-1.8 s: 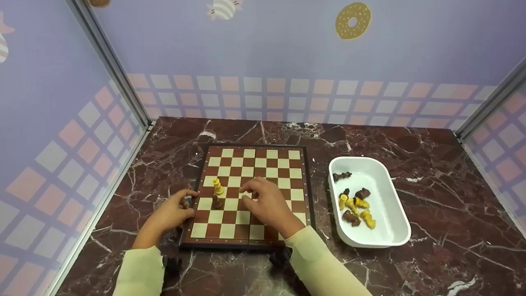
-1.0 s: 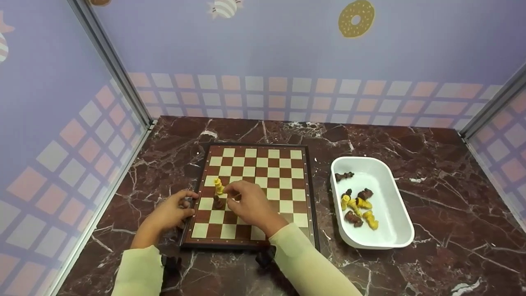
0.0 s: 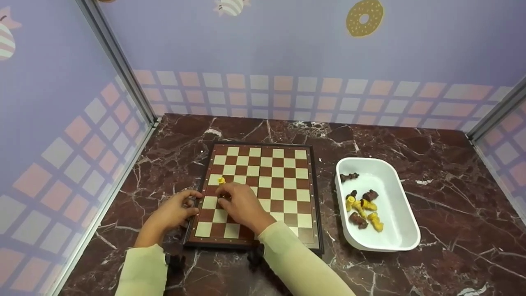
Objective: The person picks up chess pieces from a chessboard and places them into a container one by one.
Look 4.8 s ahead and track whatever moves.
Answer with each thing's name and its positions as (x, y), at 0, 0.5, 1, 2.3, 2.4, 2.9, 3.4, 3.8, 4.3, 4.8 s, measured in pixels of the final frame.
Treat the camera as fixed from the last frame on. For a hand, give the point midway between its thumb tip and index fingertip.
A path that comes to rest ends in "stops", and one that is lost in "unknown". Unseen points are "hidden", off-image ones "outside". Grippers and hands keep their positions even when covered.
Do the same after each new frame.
dark brown chess piece: (220, 201) (220, 200) (221, 200) (246, 199) (248, 198) (262, 197) (275, 195) (291, 191) (306, 190) (319, 188)
right hand: (214, 193) (215, 195) (217, 196) (243, 191) (245, 190) (258, 190) (274, 186) (289, 184) (305, 182) (318, 179)

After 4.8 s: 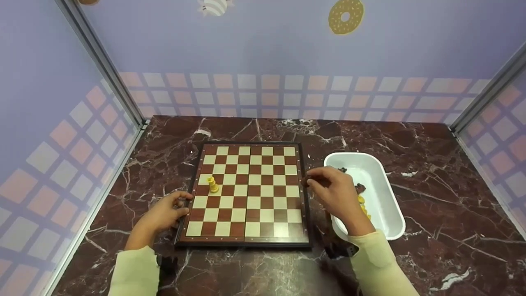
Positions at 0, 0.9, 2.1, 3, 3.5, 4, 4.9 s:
dark brown chess piece: (306, 183) (325, 181) (336, 184) (334, 189) stops
right hand: (305, 174) (325, 172) (336, 176) (332, 173) (324, 173) (310, 172) (285, 170)

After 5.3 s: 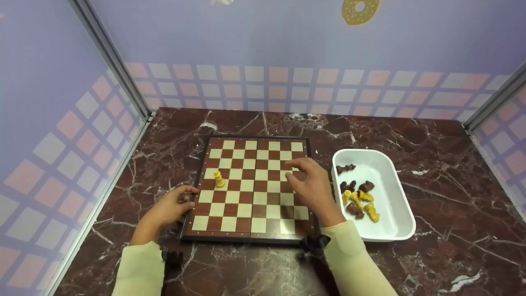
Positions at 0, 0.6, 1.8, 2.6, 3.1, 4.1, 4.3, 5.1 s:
right hand: (283, 166) (270, 165) (246, 165) (233, 169) (224, 172) (213, 173) (213, 173) (222, 173)

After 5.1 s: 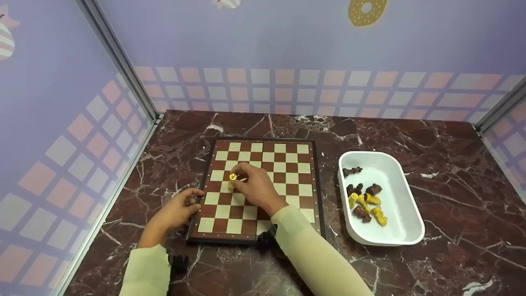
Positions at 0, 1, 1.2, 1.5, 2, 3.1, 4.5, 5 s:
tall yellow chess piece: (233, 181) (251, 176) (256, 175) (264, 175) (281, 173) (316, 180) (357, 194) (360, 202)
right hand: (228, 175) (245, 170) (251, 169) (259, 169) (276, 167) (312, 174) (355, 188) (357, 196)

